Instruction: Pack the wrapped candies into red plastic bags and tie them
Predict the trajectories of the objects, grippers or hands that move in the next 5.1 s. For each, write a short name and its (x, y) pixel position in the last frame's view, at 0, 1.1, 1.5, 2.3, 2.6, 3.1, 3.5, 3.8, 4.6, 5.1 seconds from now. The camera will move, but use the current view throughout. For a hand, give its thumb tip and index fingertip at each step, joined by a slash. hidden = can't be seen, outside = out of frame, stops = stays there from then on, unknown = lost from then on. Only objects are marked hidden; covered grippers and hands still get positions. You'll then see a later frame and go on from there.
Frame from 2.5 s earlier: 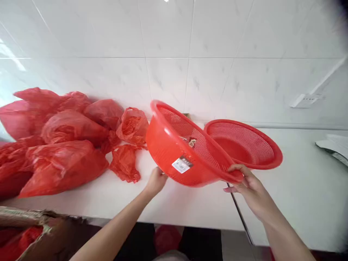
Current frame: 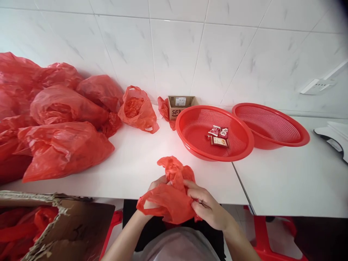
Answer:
red plastic bag: (171, 196) (192, 179) (180, 181) (192, 184) (201, 186) (202, 189) (199, 187) stops
brown and cream snack packet: (219, 141) (219, 141) (219, 141) (219, 141) (219, 141) (218, 142) (215, 130) (197, 172) (198, 177) (198, 177)
small red and white candy packet: (223, 133) (223, 133) (223, 133) (223, 133) (223, 133) (223, 133) (223, 133) (223, 133) (224, 132) (193, 164)
left hand: (172, 179)/(174, 180) (171, 174)/(176, 177) (136, 164)/(143, 168) (153, 176)/(167, 170) (168, 183)/(180, 172) (173, 178)/(174, 161) (174, 174)/(172, 159) (174, 174)/(171, 157) (167, 179)/(165, 162) (166, 176)/(166, 162)
right hand: (189, 201)/(192, 213) (205, 188)/(198, 189) (199, 183)/(194, 181) (217, 198)/(200, 172) (231, 150)/(221, 143) (220, 152)/(218, 142) (215, 140)/(213, 131) (208, 184)/(197, 171) (220, 129)/(219, 129) (197, 139)/(194, 139)

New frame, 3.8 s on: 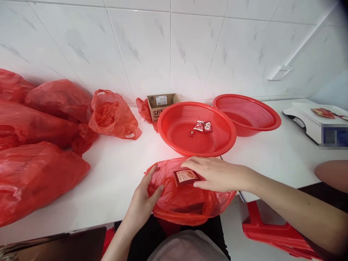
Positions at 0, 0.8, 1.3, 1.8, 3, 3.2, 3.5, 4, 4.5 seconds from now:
small red and white candy packet: (208, 127) (207, 128) (178, 174) stops
tiny dark red candy: (192, 133) (192, 133) (191, 133) (190, 133) (161, 188) (161, 188) (161, 188) hidden hidden
larger red and white candy packet: (200, 126) (200, 126) (200, 126) (200, 126) (198, 127) (194, 127) (189, 126) (165, 190) (165, 190)
tiny orange-red candy: hidden hidden hidden hidden (207, 136) (207, 136) (207, 136) (199, 136) (196, 136)
left hand: (162, 183)/(157, 165) (154, 192)/(149, 172) (153, 188)/(151, 172) (153, 190)/(148, 171) (152, 188)/(144, 170) (153, 188)/(142, 170) (153, 188)/(141, 169) (150, 184)/(145, 171) (146, 186)/(141, 173)
right hand: (197, 189)/(184, 176) (204, 125)/(203, 125) (180, 142)/(177, 142) (195, 141)/(189, 137) (192, 126)/(189, 120) unknown

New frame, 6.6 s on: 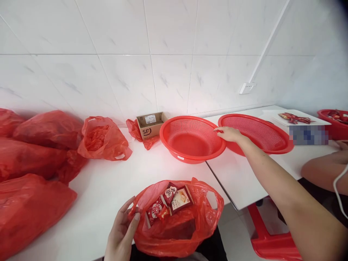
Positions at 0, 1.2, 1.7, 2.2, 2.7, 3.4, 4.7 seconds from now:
red plastic colander basket: (192, 138) (200, 132) stops
red plastic bag: (177, 218) (168, 210) (140, 175) (133, 173) (147, 176) (138, 178) (161, 164)
left hand: (139, 211)/(134, 198) (120, 198)/(116, 200) (78, 141)/(86, 148) (48, 110)/(60, 109) (158, 147)/(159, 138) (141, 133)/(144, 141) (157, 174)/(156, 174)
right hand: (219, 132)/(214, 131) (212, 176)/(202, 162) (190, 126)/(178, 102) (193, 120)/(181, 103) (136, 138)/(114, 120) (145, 151)/(142, 127) (167, 159)/(166, 160)

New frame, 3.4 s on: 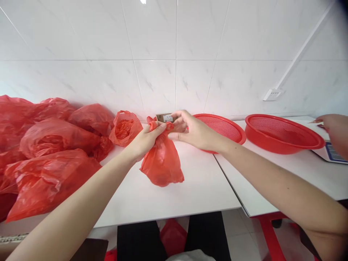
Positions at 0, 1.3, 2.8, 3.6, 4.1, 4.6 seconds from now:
red plastic bag: (162, 159) (175, 158) (175, 162) (168, 160) (164, 140) (169, 152)
left hand: (169, 124)/(168, 131) (171, 166)/(170, 166) (170, 162)/(174, 161) (174, 139)/(173, 140) (146, 118)/(150, 124) (171, 143)/(172, 126)
right hand: (171, 138)/(168, 119) (181, 154)/(180, 155) (180, 159)/(178, 159) (173, 136)/(173, 131) (191, 114)/(191, 118) (188, 123)/(182, 120)

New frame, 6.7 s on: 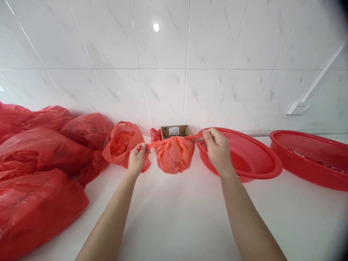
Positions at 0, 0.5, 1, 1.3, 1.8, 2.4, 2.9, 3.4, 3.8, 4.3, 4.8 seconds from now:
red plastic bag: (174, 154) (173, 169) (179, 167) (171, 171) (172, 170) (171, 170) (172, 172) (169, 178) outside hidden hidden
left hand: (149, 141)/(150, 150) (146, 138)/(152, 141) (177, 154)/(168, 165) (165, 153)/(161, 166) (164, 164)/(169, 157) (156, 160)/(155, 168) (155, 169)/(153, 171) (163, 174)/(162, 171) outside unknown
right hand: (200, 131)/(199, 142) (202, 128)/(198, 138) (189, 138)/(187, 138) (177, 153)/(176, 153) (180, 161)/(177, 160) (188, 154)/(187, 159) (192, 153)/(187, 157) (194, 153)/(192, 156) (188, 158)/(189, 159) stops

